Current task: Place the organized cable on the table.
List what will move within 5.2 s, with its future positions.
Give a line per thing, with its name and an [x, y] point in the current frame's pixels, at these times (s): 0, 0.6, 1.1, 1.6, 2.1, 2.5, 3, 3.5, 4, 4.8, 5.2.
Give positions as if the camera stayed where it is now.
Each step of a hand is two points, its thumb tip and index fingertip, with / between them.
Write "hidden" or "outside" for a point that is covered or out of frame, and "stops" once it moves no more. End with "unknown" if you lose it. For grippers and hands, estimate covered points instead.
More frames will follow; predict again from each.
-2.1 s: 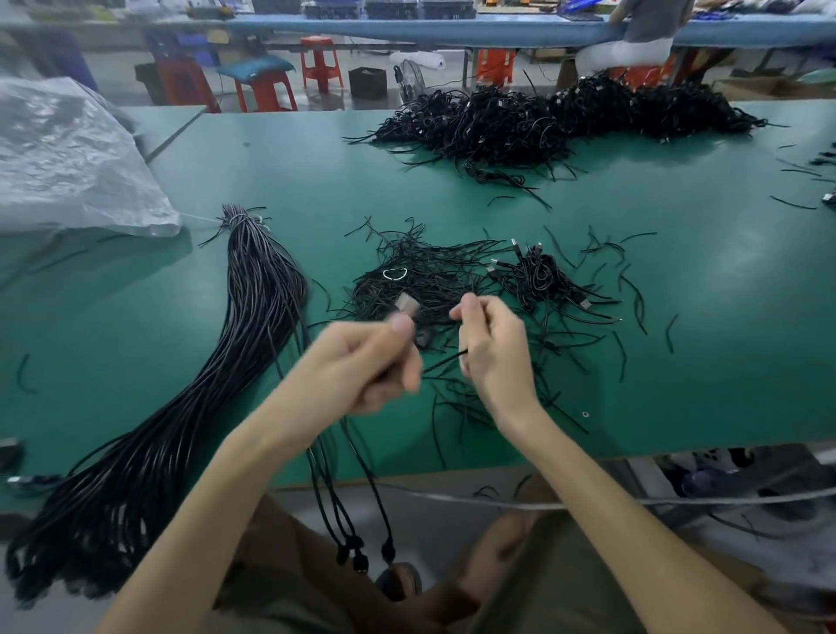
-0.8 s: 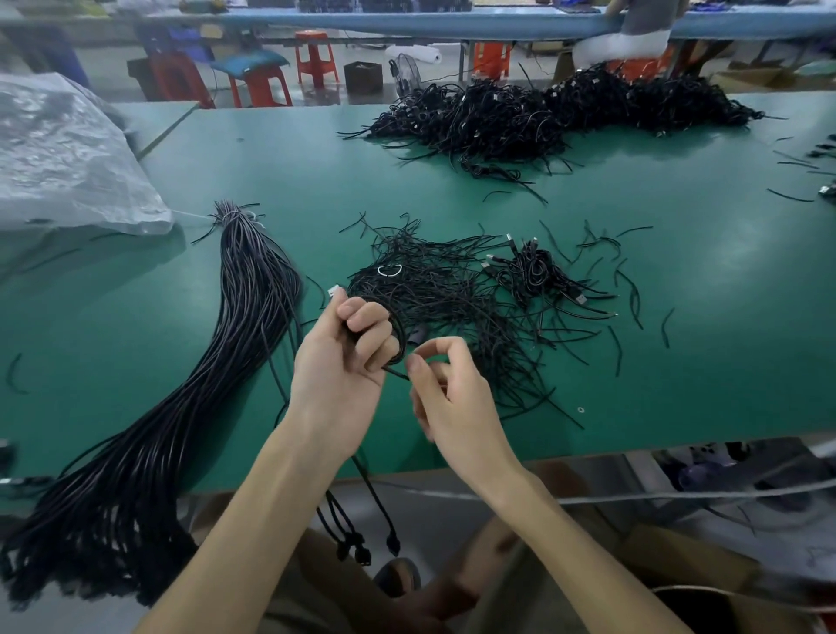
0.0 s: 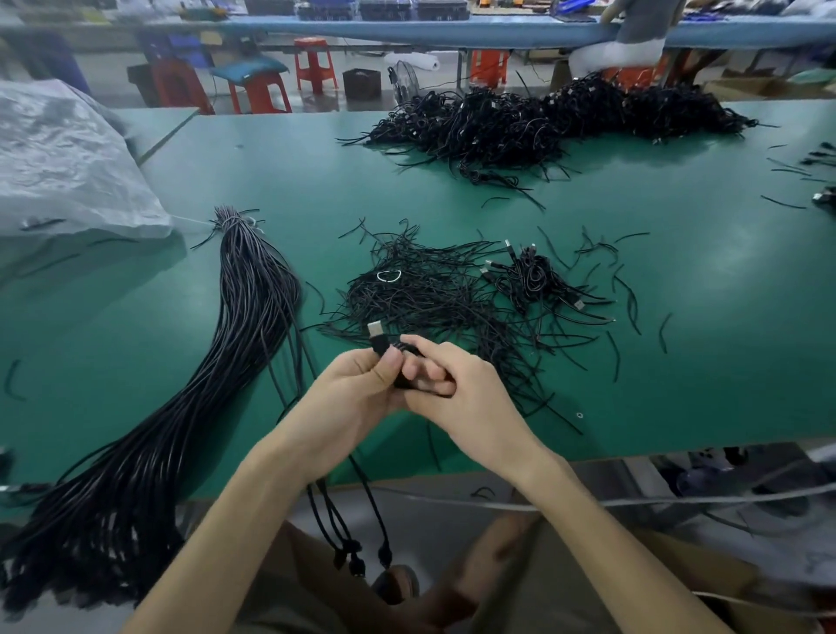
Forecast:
black USB cable: [402, 361] [417, 369] [411, 374] [426, 369] [412, 373] [382, 333] [389, 334] [390, 332] [390, 334] [389, 331] [375, 331]
black twist tie: hidden hidden hidden hidden hidden hidden hidden [485, 316] [409, 313] [397, 332] [385, 344]
left hand: [404, 349]/[424, 380] [410, 377]/[408, 381] [412, 373]/[404, 370] [378, 396]/[419, 334] [393, 380]/[385, 392] [374, 320]/[379, 355] [375, 327]/[380, 361] [376, 329]/[383, 362] [380, 327]/[381, 362] [379, 326]/[393, 360] [360, 324]/[372, 354]
right hand: [401, 393]/[402, 335] [408, 404]/[406, 348] [431, 393]/[429, 394] [458, 374]/[439, 381] [414, 375]/[415, 363] [490, 324]/[506, 312] [488, 314]/[499, 316] [482, 309]/[486, 315] [405, 307]/[416, 306] [377, 328]/[405, 330] [393, 348]/[408, 335]

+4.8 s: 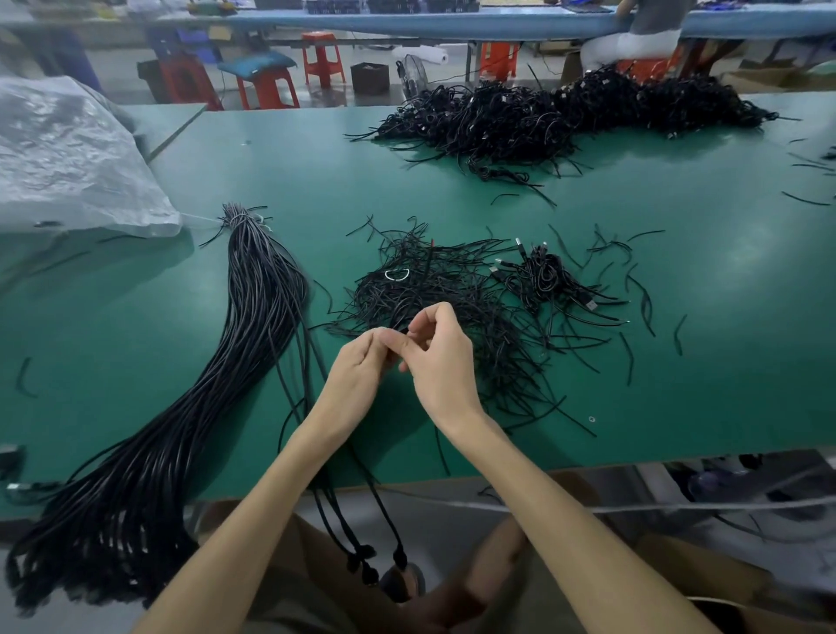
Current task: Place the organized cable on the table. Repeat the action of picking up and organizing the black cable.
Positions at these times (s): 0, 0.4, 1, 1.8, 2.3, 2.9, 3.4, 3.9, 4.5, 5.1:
black USB cable: [397, 332] [383, 331] [390, 338] [399, 348] [391, 346] [385, 335] [380, 366] [394, 366] [395, 361] [394, 378]
black twist tie: [405, 333] [393, 344] [396, 349] [397, 360] [390, 358] [390, 343] [395, 350] [400, 357] [411, 360] [405, 375]
left hand: [387, 326]/[401, 361] [368, 324]/[380, 355] [378, 327]/[380, 363] [382, 329]/[368, 370] [380, 332]/[371, 367] [365, 319]/[379, 350] [383, 332]/[392, 347] [397, 335]/[414, 334] [395, 392]/[416, 351] [415, 344]/[394, 370]
right hand: [385, 329]/[413, 331] [401, 349]/[417, 336] [400, 353]/[423, 334] [389, 367]/[403, 363] [390, 362]/[397, 374] [392, 350]/[400, 362] [388, 356]/[406, 380] [403, 355]/[410, 377] [422, 355]/[435, 374] [407, 381]/[431, 401]

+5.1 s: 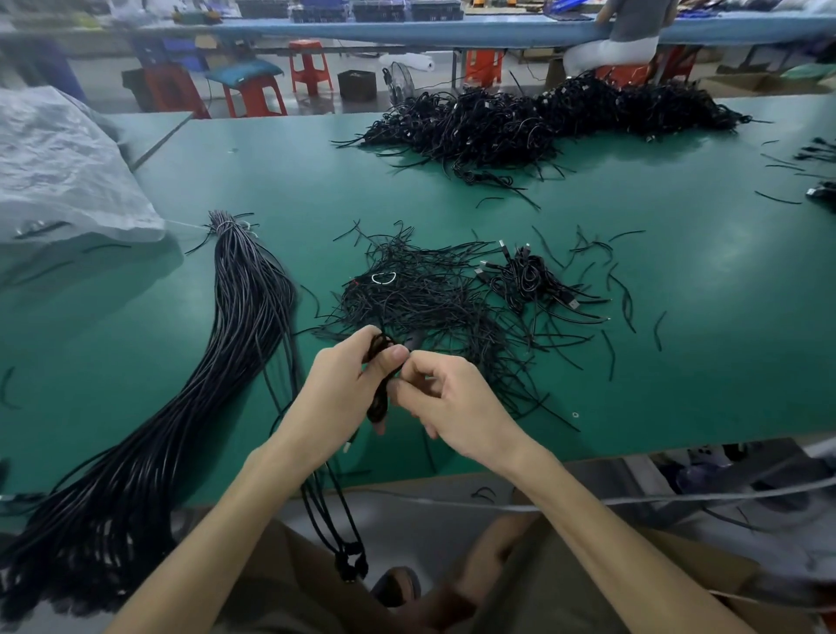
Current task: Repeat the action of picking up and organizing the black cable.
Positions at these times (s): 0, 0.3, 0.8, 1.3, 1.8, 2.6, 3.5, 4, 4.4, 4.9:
black USB cable: [380, 379] [384, 376] [392, 354] [529, 271] hidden hidden hidden hidden hidden hidden
black USB cable: hidden hidden hidden hidden [320, 407] [412, 304] [375, 371] [375, 375] [441, 357] [360, 348]
left hand: [400, 345]/[380, 371] [401, 341]/[377, 378] [402, 360]/[392, 381] [318, 346]/[293, 349] [330, 355]/[315, 383] [295, 286]/[325, 270] [280, 288]/[319, 307] [276, 276]/[311, 304] [453, 400]/[467, 418] [315, 275]/[380, 266]
right hand: [393, 382]/[417, 401] [393, 391]/[415, 403] [415, 379]/[413, 331] [516, 274]/[553, 248] [448, 346]/[452, 309] [512, 326]/[500, 333] [405, 381]/[421, 421] [415, 391]/[441, 436] [450, 284]/[459, 348] [406, 356]/[441, 414]

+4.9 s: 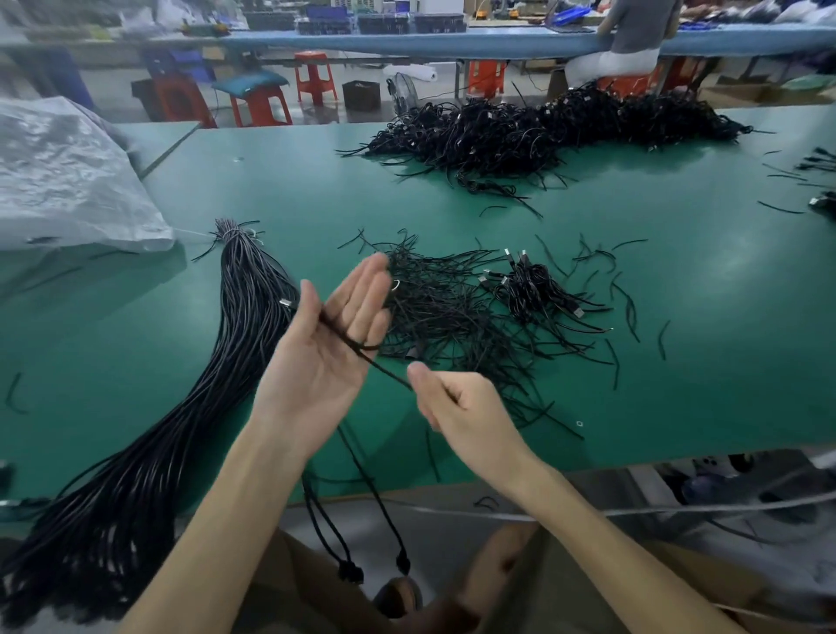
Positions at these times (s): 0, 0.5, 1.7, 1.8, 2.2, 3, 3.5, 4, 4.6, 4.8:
black USB cable: [366, 356] [408, 340] [371, 357] [369, 357] [391, 370] [399, 364] [402, 352] [416, 357] [414, 363] [409, 360]
left hand: [322, 283]/[386, 275] [388, 326]/[411, 306] [349, 316]/[389, 313] [354, 311]/[378, 333] [398, 322]/[414, 365] [409, 367]/[422, 391] [416, 355]/[423, 373] [407, 355]/[422, 363] [407, 369]/[416, 365] [396, 363]/[403, 364]
right hand: [411, 364]/[445, 423] [439, 310]/[441, 313] [385, 369]/[423, 338] [382, 373]/[413, 340] [380, 398]/[386, 350] [392, 394]/[393, 343] [403, 379]/[398, 338] [406, 371]/[406, 332] [386, 389]/[400, 343] [389, 379]/[404, 340]

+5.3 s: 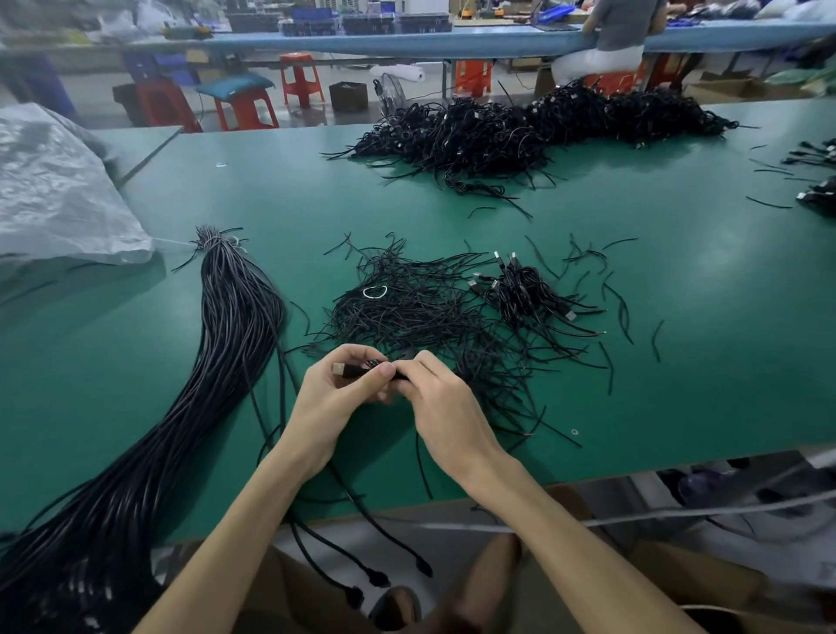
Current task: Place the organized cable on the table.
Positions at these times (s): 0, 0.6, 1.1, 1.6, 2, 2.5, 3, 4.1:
black USB cable: [385, 371] [385, 377] [388, 374] [399, 376] [401, 375] [365, 350] [360, 342] [369, 345]
left hand: [393, 366]/[386, 361] [397, 370]/[397, 369] [383, 366]/[385, 373] [393, 364]/[393, 398] [396, 365]/[401, 404] [351, 345]/[360, 378] [347, 343]/[358, 373] [356, 347]/[364, 380]
right hand: [396, 377]/[389, 369] [409, 380]/[398, 376] [404, 393]/[405, 357] [423, 385]/[409, 360] [424, 382]/[408, 351] [431, 339]/[442, 303] [455, 319]/[453, 323] [381, 366]/[394, 365]

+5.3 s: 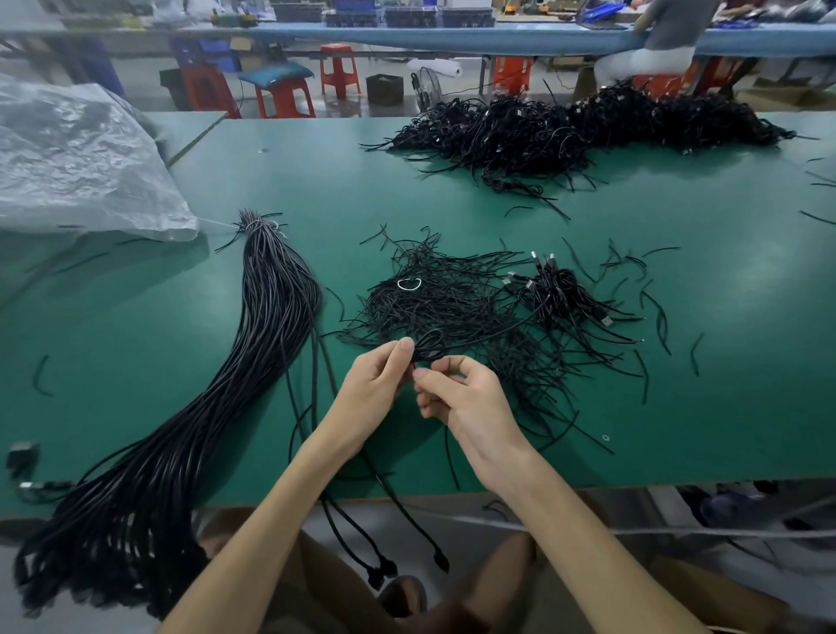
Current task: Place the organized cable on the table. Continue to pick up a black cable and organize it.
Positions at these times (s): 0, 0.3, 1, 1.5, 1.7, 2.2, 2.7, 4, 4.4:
black USB cable: [423, 350] [421, 352] [419, 352] [418, 354] [419, 357] [427, 348] [452, 321] [453, 310] [455, 310]
black twist tie: [415, 366] [413, 369] [409, 365] [420, 360] [427, 357] [445, 351] hidden hidden hidden
left hand: [410, 336]/[399, 377] [409, 344]/[400, 379] [405, 343]/[405, 375] [406, 342]/[409, 382] [410, 341]/[425, 379] [438, 360]/[449, 327] [421, 328]/[431, 317] [451, 317]/[469, 295] [449, 316]/[433, 332]
right hand: [414, 372]/[429, 369] [414, 379]/[427, 372] [402, 372]/[406, 354] [429, 359]/[425, 367] [439, 350]/[445, 367] [460, 359]/[456, 365] [476, 347]/[455, 339] [485, 328]/[469, 324] [465, 326]/[470, 343]

